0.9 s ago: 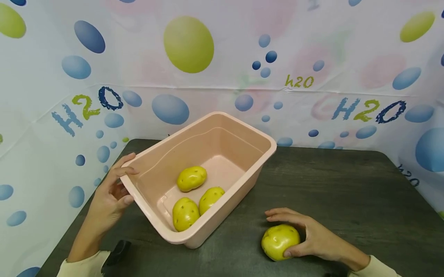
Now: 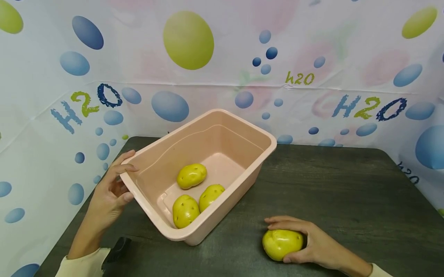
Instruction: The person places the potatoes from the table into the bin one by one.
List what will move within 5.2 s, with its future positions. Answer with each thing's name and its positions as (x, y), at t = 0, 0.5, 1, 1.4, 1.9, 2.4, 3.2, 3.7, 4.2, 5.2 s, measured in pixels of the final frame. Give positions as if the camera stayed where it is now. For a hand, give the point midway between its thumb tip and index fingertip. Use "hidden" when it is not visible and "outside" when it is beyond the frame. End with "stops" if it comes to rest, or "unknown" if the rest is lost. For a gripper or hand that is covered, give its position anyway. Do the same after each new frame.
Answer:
yellow potato: (283, 245) (289, 233) (295, 219) (297, 209) (296, 195) (281, 162) (232, 124) (212, 113) (206, 121) (212, 133)
right hand: (276, 241) (283, 231) (288, 216) (289, 205) (288, 191) (273, 158) (225, 118) (205, 107) (198, 115) (202, 131)

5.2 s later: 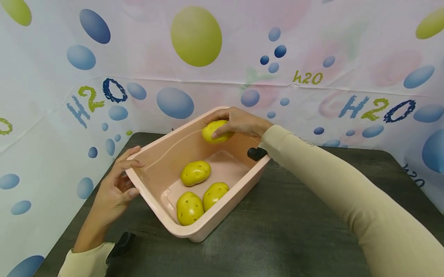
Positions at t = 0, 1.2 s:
yellow potato: (218, 132) (243, 168)
right hand: (208, 130) (214, 115)

